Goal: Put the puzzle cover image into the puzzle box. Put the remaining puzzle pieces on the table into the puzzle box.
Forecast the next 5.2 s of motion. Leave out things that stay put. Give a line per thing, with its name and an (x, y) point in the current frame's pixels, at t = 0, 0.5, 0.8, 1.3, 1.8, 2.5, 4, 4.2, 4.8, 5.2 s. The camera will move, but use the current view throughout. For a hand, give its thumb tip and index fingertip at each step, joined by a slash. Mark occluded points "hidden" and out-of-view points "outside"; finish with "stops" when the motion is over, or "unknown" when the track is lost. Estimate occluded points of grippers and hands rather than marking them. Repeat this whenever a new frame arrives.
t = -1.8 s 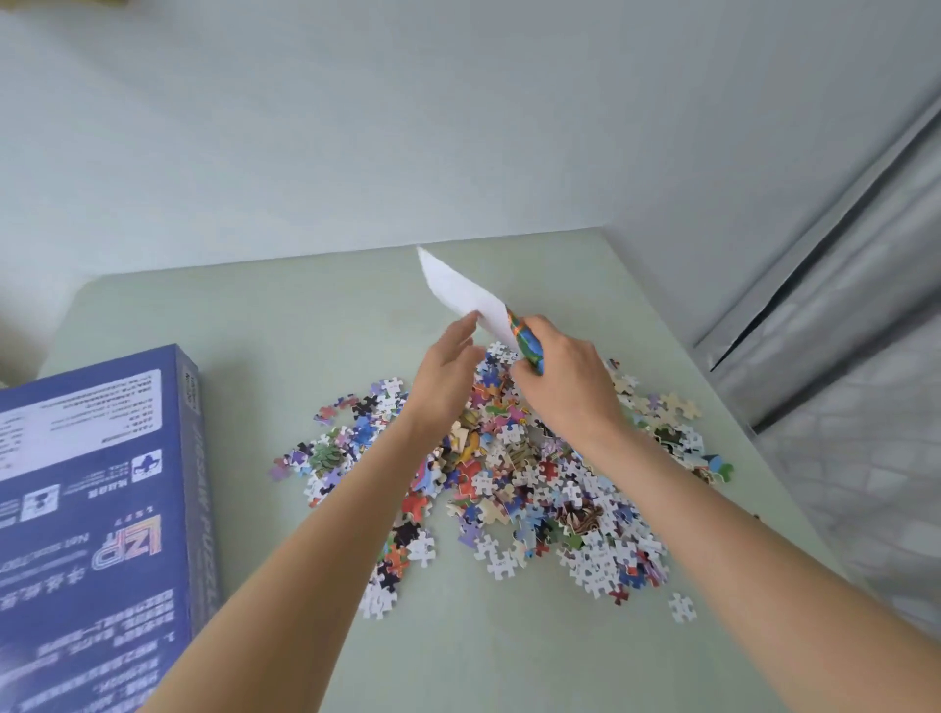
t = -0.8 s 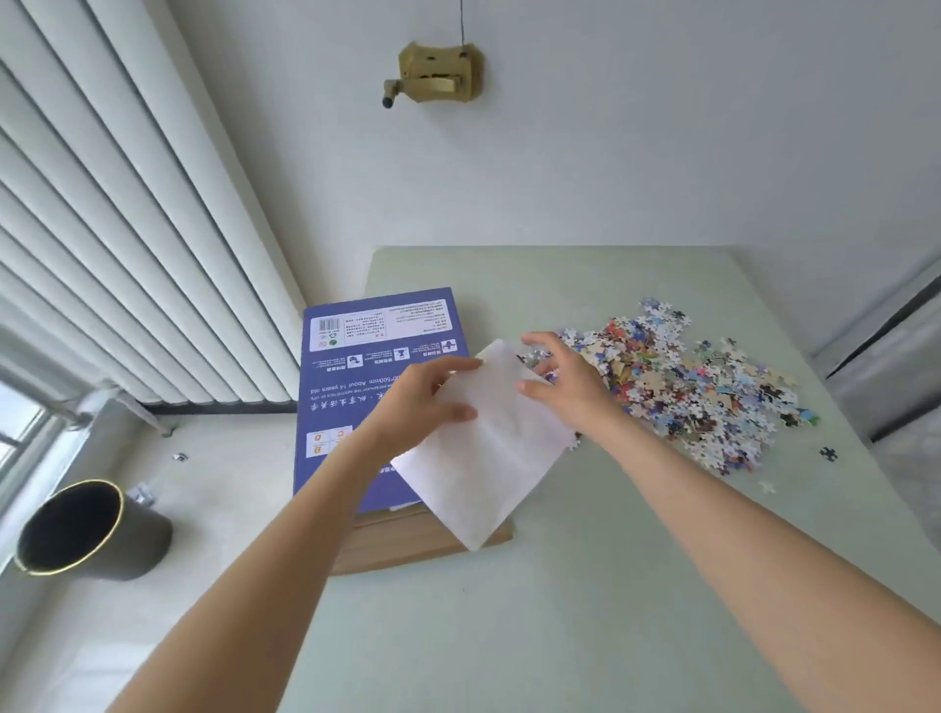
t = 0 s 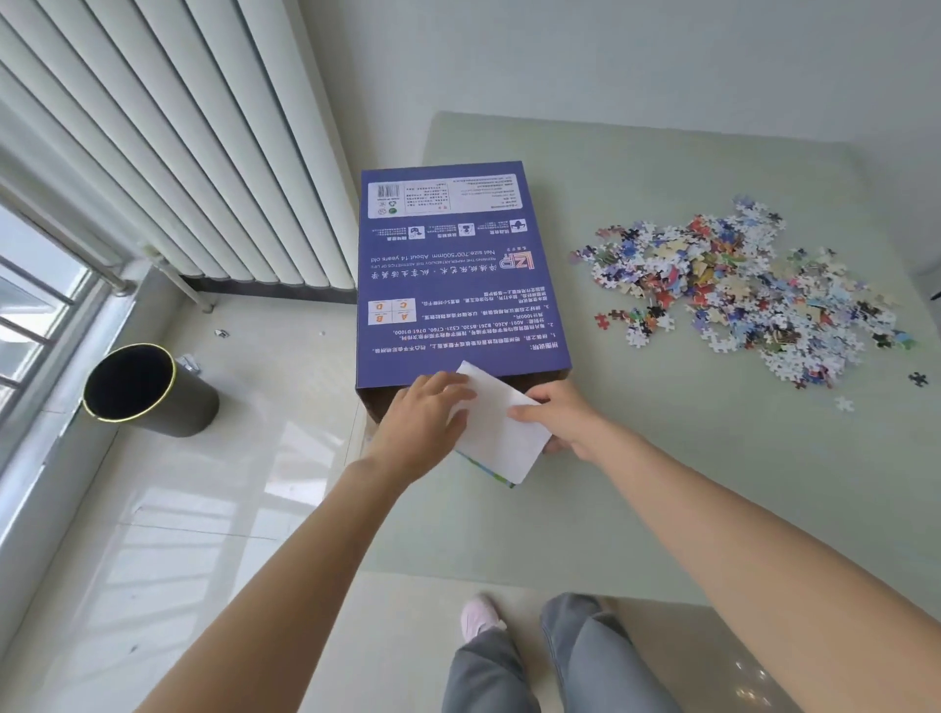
white-backed puzzle cover sheet: (497, 426) (498, 430) (488, 407) (468, 393) hidden hidden hidden hidden hidden hidden
pile of loose puzzle pieces: (743, 291) (743, 291) (743, 291) (743, 291) (743, 291) (743, 291) (718, 309) (712, 304) (704, 326) (706, 341)
left hand: (462, 408)/(473, 388) (477, 471)/(474, 448) (475, 443)/(471, 411) (439, 436)/(445, 414) (435, 428)/(452, 373) (611, 319)/(614, 293) (697, 229)/(676, 211) (694, 234)/(681, 220) (645, 234)/(610, 212) (683, 227)/(675, 204)
right hand: (509, 412)/(512, 411) (516, 409)/(524, 392) (504, 441)/(508, 427) (493, 422)/(499, 382) (466, 407)/(483, 365) (690, 324)/(689, 306) (748, 197)/(750, 184) (725, 206)/(715, 199) (748, 232)/(753, 218) (728, 219)/(719, 208)

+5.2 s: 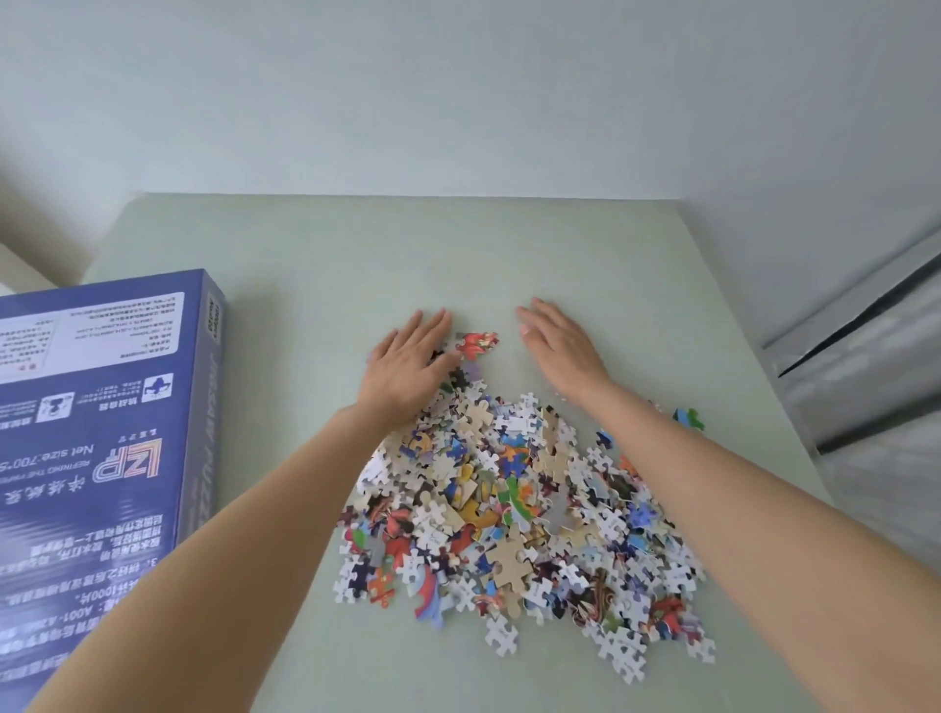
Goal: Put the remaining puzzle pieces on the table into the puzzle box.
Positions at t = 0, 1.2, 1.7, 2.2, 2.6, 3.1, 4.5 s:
pile of loose puzzle pieces: (515, 507) (521, 594) (533, 615) (488, 583) (477, 621) (479, 667) outside
left hand: (455, 345)/(449, 308) (574, 502)/(570, 445) (592, 525)/(603, 480) (423, 396)/(399, 342) (420, 498)/(441, 465) (393, 555)/(375, 487) (343, 703)/(339, 663)
right hand: (523, 323)/(517, 303) (609, 482)/(585, 457) (642, 491)/(648, 445) (508, 453)/(508, 411) (479, 514)/(472, 467) (552, 494)/(575, 448) (428, 684)/(426, 640)

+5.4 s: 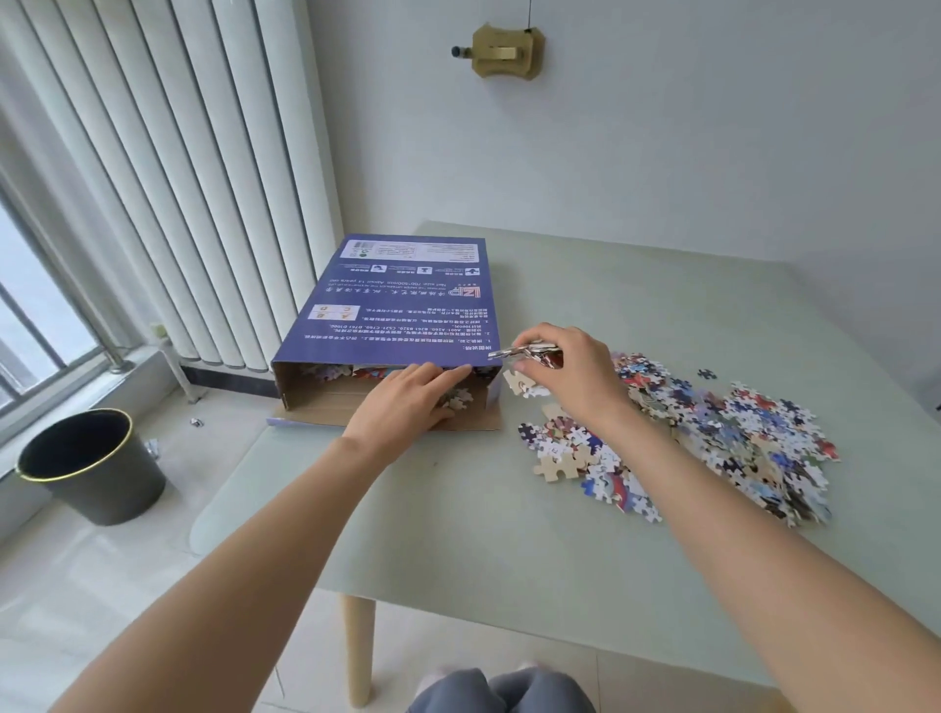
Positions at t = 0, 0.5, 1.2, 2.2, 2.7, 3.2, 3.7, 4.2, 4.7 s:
handful of puzzle pieces: (456, 398) (435, 396) hidden hidden hidden hidden hidden hidden hidden
handful of puzzle pieces: (526, 353) (519, 359) (417, 398) (425, 401) (418, 398) (403, 392) (406, 389) (401, 375) (412, 376)
left hand: (442, 423)/(457, 375) (437, 387)/(422, 369) (400, 418)/(377, 403) (399, 423)/(394, 423) (400, 423)/(395, 421) (402, 422)/(395, 422) (346, 414)/(359, 410) (343, 410)/(363, 400) (376, 424)/(395, 382)
right hand: (512, 358)/(510, 348) (503, 368)/(500, 352) (421, 403)/(412, 375) (443, 412)/(427, 375) (470, 391)/(454, 392) (408, 410)/(408, 388) (401, 420)/(395, 392) (401, 402)/(413, 388) (414, 405)/(430, 387)

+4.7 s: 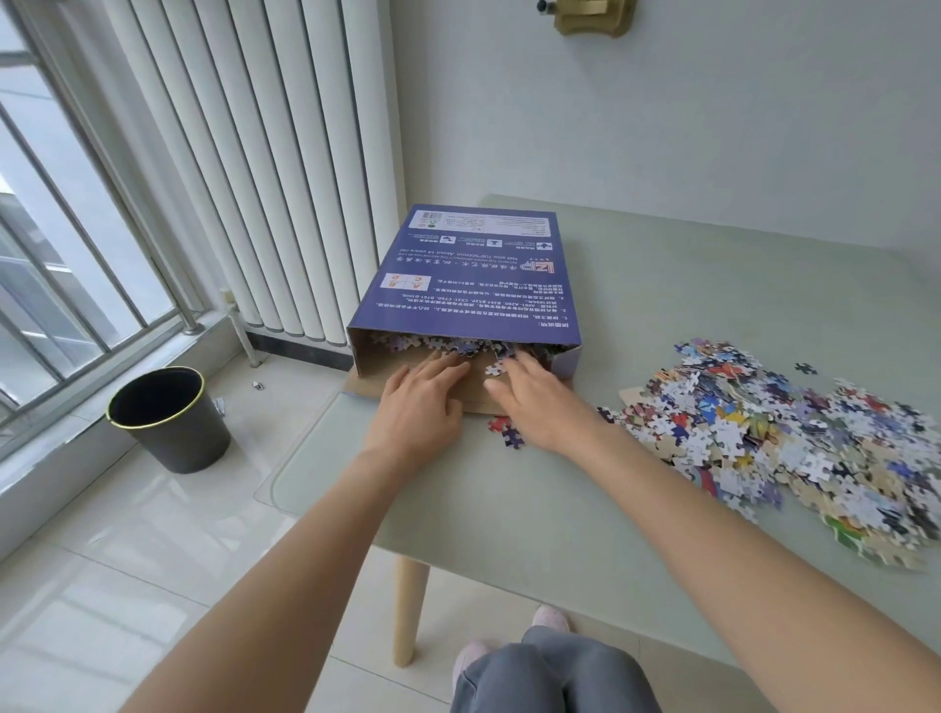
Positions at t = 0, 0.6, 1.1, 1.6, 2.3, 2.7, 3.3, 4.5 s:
left hand: (447, 397)/(467, 355) (444, 393)/(461, 368) (447, 401)/(467, 386) (459, 413)/(477, 396) (469, 396)/(471, 396) (469, 397)/(473, 394) (536, 387)/(544, 378) (702, 389)/(688, 384)
right hand: (488, 380)/(501, 363) (508, 410)/(498, 389) (510, 445)/(490, 417) (513, 454)/(514, 431) (511, 426)/(499, 413) (518, 437)/(517, 431) (637, 384)/(633, 366) (754, 380)/(746, 384)

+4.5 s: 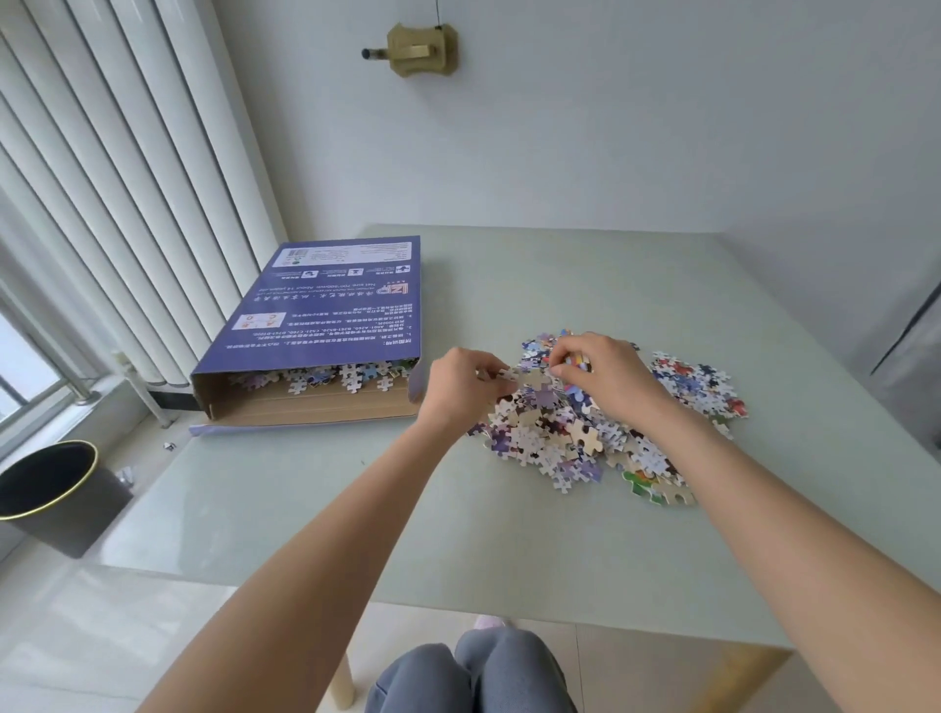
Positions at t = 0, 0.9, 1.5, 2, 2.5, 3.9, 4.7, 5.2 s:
handful of puzzle pieces: (493, 376) (339, 403) (296, 405) hidden hidden hidden hidden hidden
handful of puzzle pieces: (566, 362) (352, 371) (332, 393) (341, 386) (340, 383) hidden hidden hidden
handful of puzzle pieces: hidden hidden hidden hidden hidden hidden (512, 405) (445, 377)
handful of puzzle pieces: hidden hidden hidden hidden hidden (521, 400) (567, 395) (524, 358)
left hand: (514, 381)/(506, 378) (331, 404)/(349, 377) (283, 414)/(307, 402) (300, 392)/(310, 408) (313, 401)/(329, 393) (432, 404)/(455, 386) (512, 422)/(511, 395) (450, 385)/(444, 369)
right hand: (554, 366)/(552, 371) (352, 378)/(349, 381) (349, 397)/(335, 390) (353, 392)/(353, 374) (334, 414)/(364, 382) (502, 423)/(515, 372) (560, 424)/(549, 398) (511, 371)/(507, 356)

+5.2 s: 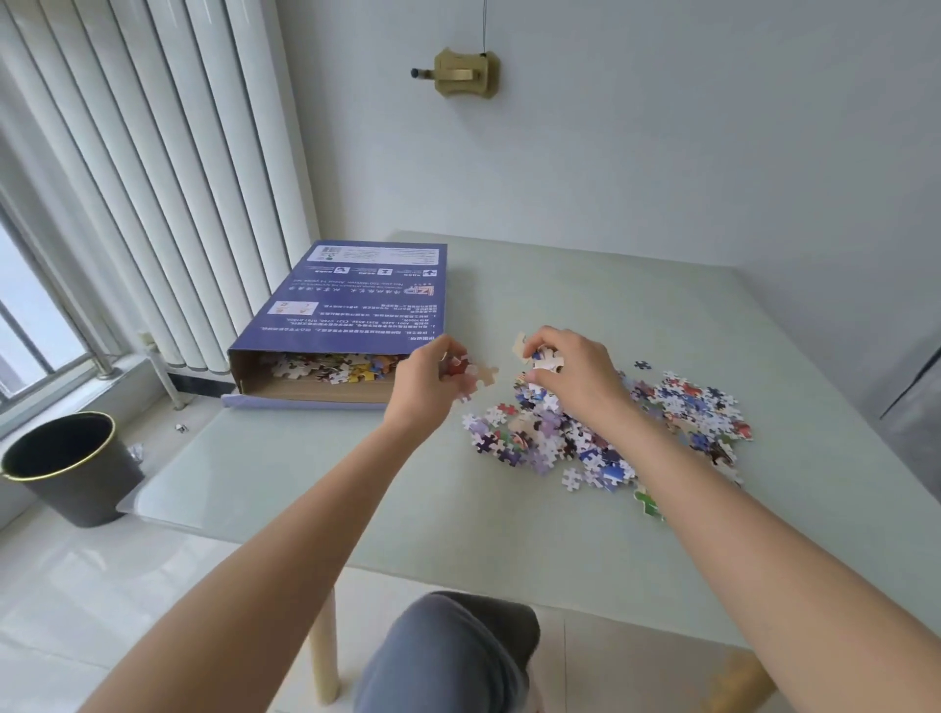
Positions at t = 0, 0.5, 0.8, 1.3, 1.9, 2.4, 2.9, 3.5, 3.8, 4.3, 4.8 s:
handful of puzzle pieces: (465, 370) (374, 382) (325, 379) hidden hidden hidden hidden hidden hidden hidden hidden
handful of puzzle pieces: (541, 359) (417, 351) (348, 379) (354, 386) (346, 379) (352, 369) hidden hidden hidden hidden hidden
handful of puzzle pieces: hidden hidden hidden hidden hidden hidden (493, 432) (524, 415) (507, 405) (409, 372) (359, 383)
handful of puzzle pieces: hidden hidden hidden hidden hidden hidden (539, 421) (555, 413) (556, 400) (474, 365) (372, 348)
left hand: (469, 379)/(465, 363) (363, 390)/(379, 378) (327, 391)/(325, 380) (340, 413)/(333, 394) (341, 413)/(329, 392) (334, 396)/(346, 379) (481, 408)/(473, 378) (533, 432)/(528, 392) (509, 401)/(516, 386) (384, 373)/(397, 368) (351, 395)/(350, 388)
right hand: (528, 370)/(525, 356) (405, 359)/(399, 342) (379, 395)/(361, 400) (372, 399)/(370, 389) (342, 419)/(360, 402) (375, 379)/(373, 364) (507, 453)/(527, 378) (536, 437)/(536, 398) (545, 413)/(544, 381) (471, 383)/(468, 361) (371, 364)/(363, 345)

